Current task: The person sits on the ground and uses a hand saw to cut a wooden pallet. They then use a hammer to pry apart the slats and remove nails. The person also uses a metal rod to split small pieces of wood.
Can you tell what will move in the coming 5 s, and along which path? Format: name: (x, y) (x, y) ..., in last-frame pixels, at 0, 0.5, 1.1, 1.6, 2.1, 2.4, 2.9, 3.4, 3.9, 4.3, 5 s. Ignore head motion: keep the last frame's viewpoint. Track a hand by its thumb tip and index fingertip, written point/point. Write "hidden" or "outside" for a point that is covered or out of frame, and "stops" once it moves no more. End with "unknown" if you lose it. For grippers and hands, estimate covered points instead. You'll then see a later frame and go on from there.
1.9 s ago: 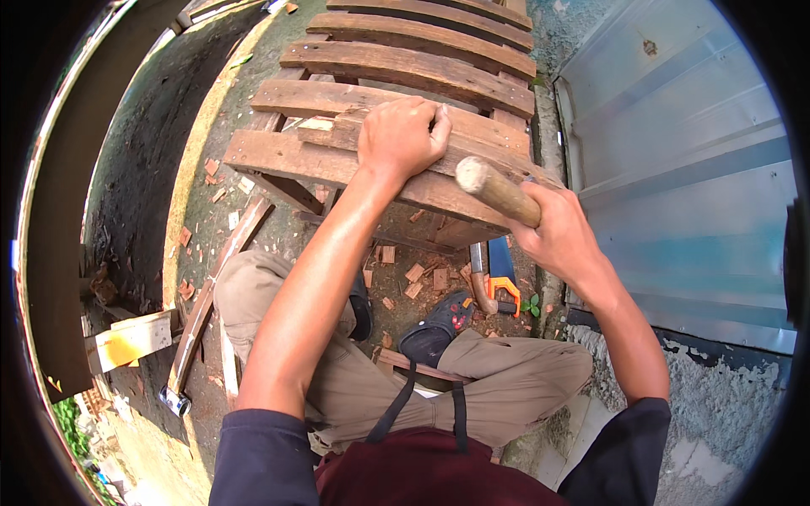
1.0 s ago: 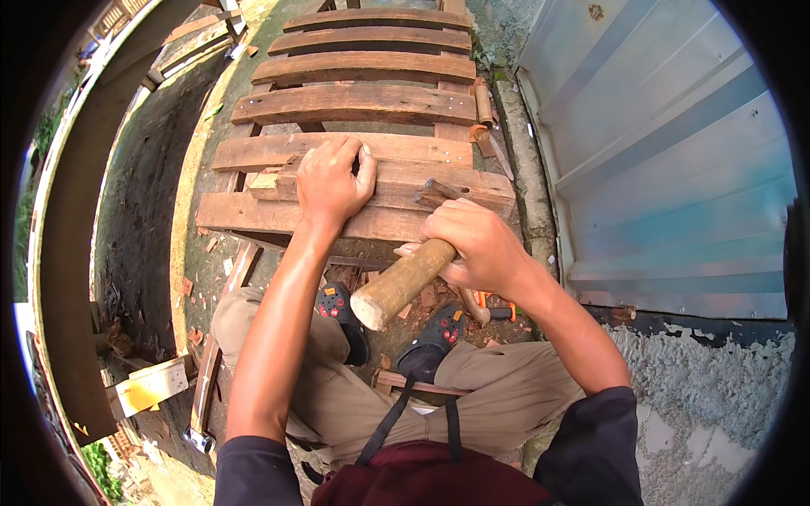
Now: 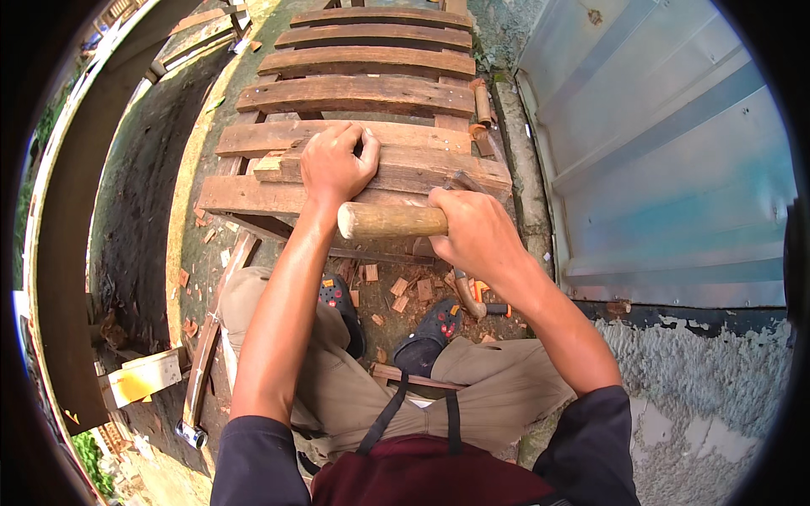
claw hammer with wooden handle: (424, 221) (423, 246) (553, 287) (464, 172) (473, 216) (471, 230) (497, 387) (468, 372) (438, 387) (482, 315) (468, 205)
left hand: (367, 134)/(359, 136) (369, 136)/(361, 141) (361, 136)/(356, 139) (372, 136)/(365, 138) (378, 133)/(369, 139) (377, 134)/(369, 143) (376, 124)/(363, 133) (415, 188)/(385, 142) (422, 188)/(386, 150) stops
right hand: (439, 228)/(441, 213) (399, 237)/(423, 228) (524, 277)/(527, 287) (422, 166)/(442, 192) (425, 195)/(440, 209) (424, 205)/(439, 223) (483, 370)/(480, 386) (451, 370)/(454, 362) (439, 400)/(439, 392) (468, 361)/(480, 303) (464, 237)/(476, 208)

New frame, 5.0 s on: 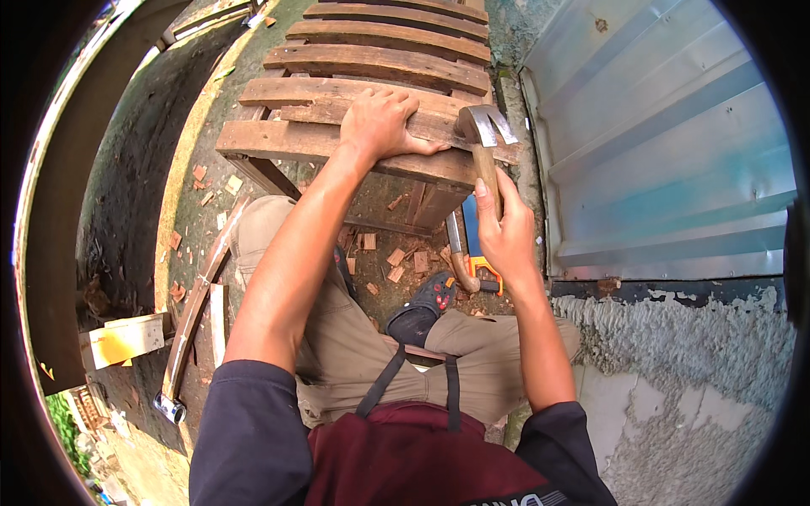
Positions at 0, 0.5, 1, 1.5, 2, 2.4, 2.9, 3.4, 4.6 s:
claw hammer with wooden handle: (485, 159) (498, 158) (527, 166) (534, 171) (561, 116) (517, 113) (455, 73) (529, 129) (551, 125)
left hand: (437, 143)/(407, 110) (437, 146)/(406, 111) (439, 144)/(407, 112) (437, 147)/(405, 113) (439, 145)/(405, 112) (439, 150)/(405, 113) (441, 161)/(410, 119) (442, 158)/(408, 118) (443, 152)/(406, 116)
right hand: (481, 184)/(490, 165) (491, 182)/(497, 165) (522, 187)/(528, 163) (548, 186)/(522, 156) (549, 109)/(561, 107) (532, 79)/(501, 112) (460, 49)/(458, 107) (503, 126)/(511, 144) (547, 96)/(539, 125)

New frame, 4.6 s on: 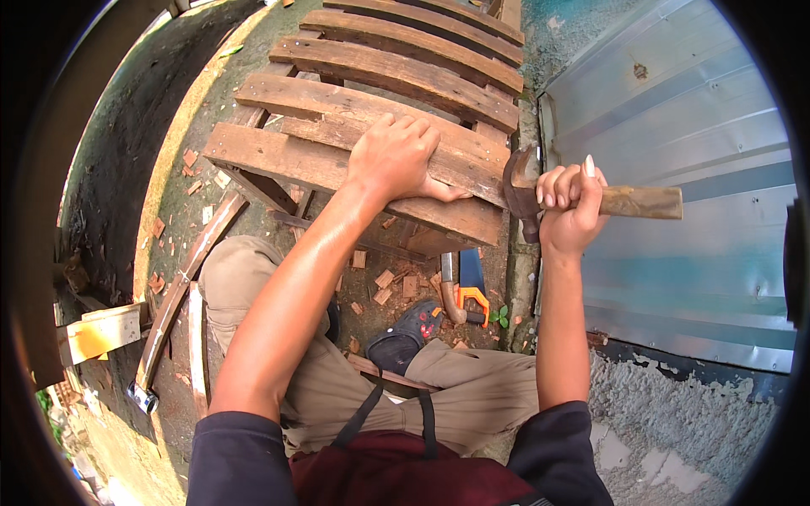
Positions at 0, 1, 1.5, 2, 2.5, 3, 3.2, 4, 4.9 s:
claw hammer with wooden handle: (582, 199) (443, 383) (465, 363) (614, 266) (557, 226) (537, 208) (563, 205) (502, 213) (492, 337)
notched wooden plank: (411, 156) (421, 160) (420, 154) (421, 157) (419, 158) (428, 157) (423, 156) (420, 153) (470, 169)
left hand: (456, 195)/(421, 147) (449, 188)/(419, 146) (453, 183)/(420, 140) (452, 183)/(420, 142) (452, 184)/(419, 143) (453, 184)/(422, 141) (453, 182)/(424, 140) (456, 182)/(421, 139) (501, 197)/(475, 152)
right hand: (586, 167)/(570, 194) (460, 379)/(442, 371) (463, 410)/(465, 352) (572, 300)/(543, 282) (523, 268)/(508, 261) (518, 241)/(497, 253) (527, 246)/(507, 247) (489, 247)/(475, 270) (467, 352)/(459, 357)

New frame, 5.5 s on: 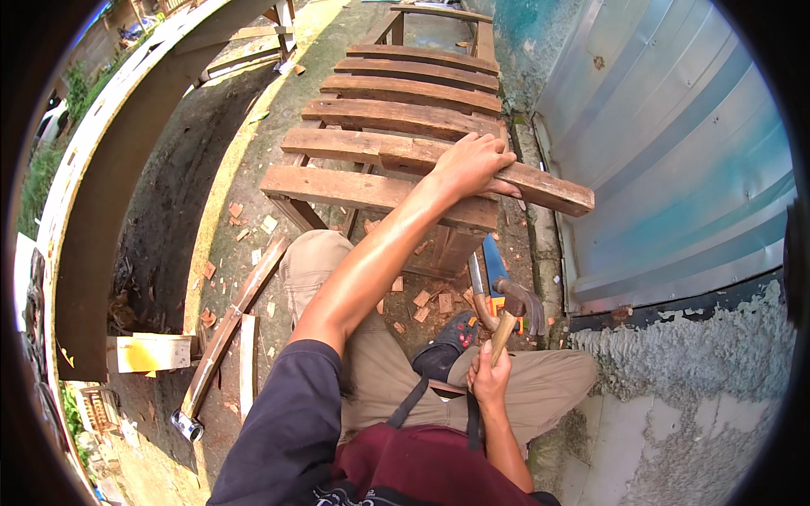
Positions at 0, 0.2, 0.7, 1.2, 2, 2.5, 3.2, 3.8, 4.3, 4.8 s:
claw hammer with wooden handle: (506, 325) (517, 329) (512, 321) (539, 154) (467, 174) (520, 263) (496, 332) (497, 336) (493, 335) (468, 308)
notched wooden plank: (487, 171) (472, 184) (455, 179) (453, 182) (457, 182) (452, 179) (464, 180) (469, 194) (460, 179) (463, 181)
left hand: (514, 196)/(505, 161) (509, 196)/(489, 167) (416, 207)/(391, 176) (423, 218)/(393, 206) (425, 217)/(399, 205) (389, 192)/(388, 159) (393, 203)/(388, 157) (380, 184)/(386, 158) (382, 183)/(383, 140) (400, 189)/(397, 153)
right hand: (487, 342)/(483, 351) (497, 343)/(491, 354) (497, 336)/(487, 348) (522, 198)/(503, 219) (463, 208)/(471, 241) (512, 290)/(497, 308) (485, 346)/(474, 359) (487, 350)/(476, 364) (485, 348)/(476, 362) (459, 320)/(464, 328)

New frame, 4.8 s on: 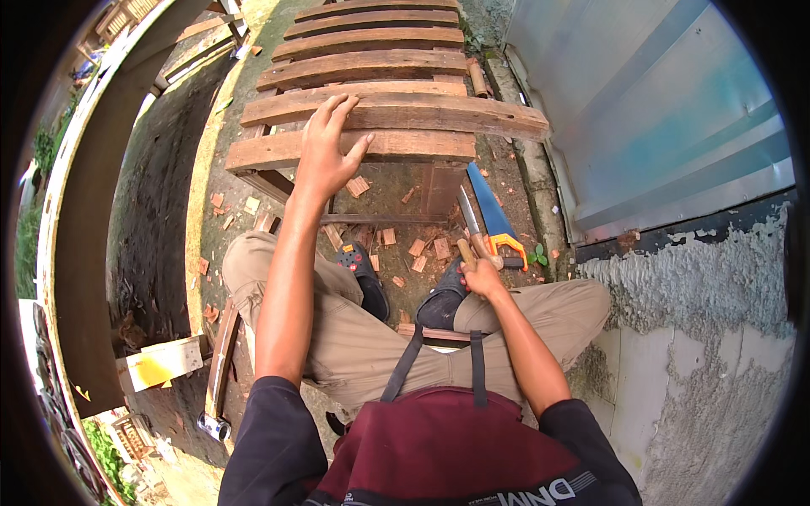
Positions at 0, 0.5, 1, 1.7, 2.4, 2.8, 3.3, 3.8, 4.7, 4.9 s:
claw hammer with wooden handle: (466, 250) (430, 268) stops
hand saw with yellow-orange handle: (495, 218) (495, 218) (492, 216) (496, 219) (495, 217) (492, 223) (530, 203) (561, 170) (524, 160) (519, 162)
left hand: (366, 135)/(355, 98) (404, 129)/(387, 85) (457, 125)/(434, 93) (460, 125)/(434, 95) (443, 119)/(419, 97) (474, 126)/(438, 90) (467, 130)/(433, 90) (470, 127)/(437, 82) (494, 100)/(469, 100) (495, 100)/(468, 101)
right hand: (459, 265)/(466, 273) (451, 255)/(456, 253) (496, 261)/(496, 255) (500, 262)/(501, 257) (501, 273)/(505, 261) (494, 265)/(503, 255) (555, 248)/(541, 248) (569, 242)/(564, 249) (505, 245)/(505, 235) (495, 240)/(501, 227)

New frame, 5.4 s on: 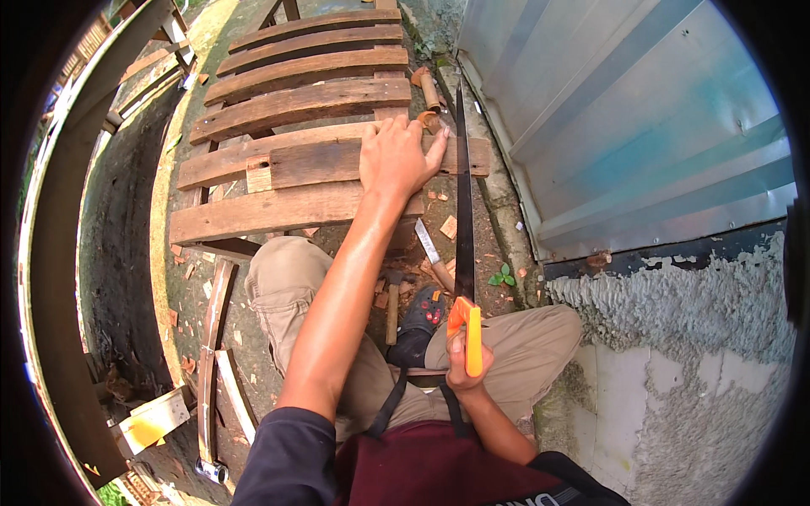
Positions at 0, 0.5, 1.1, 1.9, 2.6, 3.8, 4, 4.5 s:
hand saw with yellow-orange handle: (464, 247) (468, 176) (467, 214) (471, 152) (467, 141) (465, 198) (468, 170) (479, 203)
left hand: (444, 135)/(414, 132) (452, 143)/(412, 127) (454, 146)/(411, 136) (432, 129)/(414, 133) (425, 125)/(412, 128) (424, 128)/(411, 132) (423, 126)/(410, 131) (419, 113)/(414, 114)
right hand: (451, 342)/(450, 344) (462, 255)/(459, 264) (462, 304)/(460, 307) (460, 237)/(460, 250) (459, 227)/(460, 242) (457, 279)/(459, 287) (452, 251)/(453, 257) (459, 293)/(458, 287)

